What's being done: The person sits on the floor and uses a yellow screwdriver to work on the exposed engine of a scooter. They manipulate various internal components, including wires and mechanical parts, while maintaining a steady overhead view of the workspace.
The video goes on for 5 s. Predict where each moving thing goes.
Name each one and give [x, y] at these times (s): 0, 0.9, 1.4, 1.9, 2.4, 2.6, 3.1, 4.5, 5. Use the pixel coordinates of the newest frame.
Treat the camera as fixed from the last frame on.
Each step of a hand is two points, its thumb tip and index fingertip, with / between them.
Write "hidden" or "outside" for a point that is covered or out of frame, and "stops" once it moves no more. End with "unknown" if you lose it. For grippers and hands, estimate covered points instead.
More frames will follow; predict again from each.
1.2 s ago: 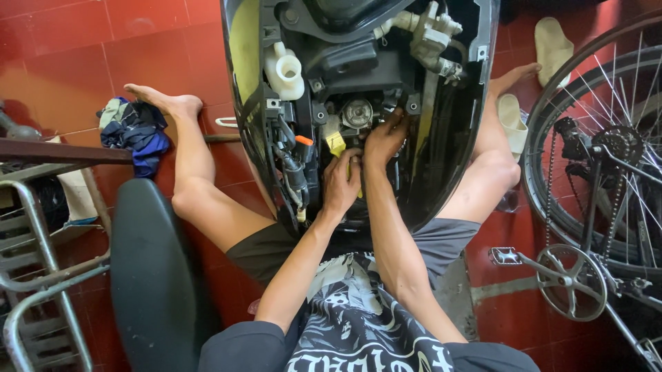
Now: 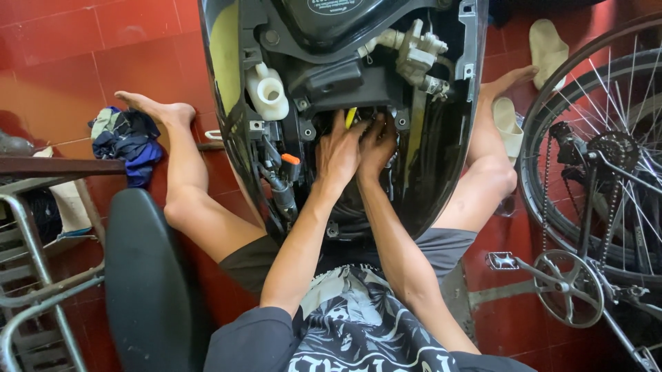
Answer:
yellow screwdriver: [350, 119] [352, 117] [351, 118] [352, 116] [361, 115] [360, 115] [347, 125] [342, 131] [341, 124]
left hand: [355, 140]/[373, 125] [356, 140]/[373, 129] [356, 140]/[374, 127] [366, 132]/[374, 126] [369, 138]/[371, 130] [367, 135]/[369, 124] [368, 149]/[365, 134] [361, 148]/[354, 148] [360, 142]/[357, 134]
right hand: [381, 115]/[380, 108] [379, 126]/[375, 120] [384, 122]/[376, 118] [383, 126]/[375, 121] [383, 125]/[371, 126] [380, 125]/[369, 125] [383, 124]/[370, 123] [375, 133]/[375, 130] [382, 129]/[386, 125]

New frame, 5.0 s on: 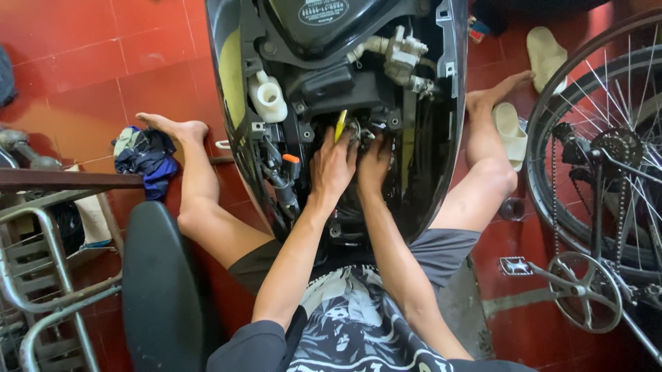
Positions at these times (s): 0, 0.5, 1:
right hand: [380, 131]/[385, 129] [384, 124]/[389, 121] [376, 116]/[375, 116]

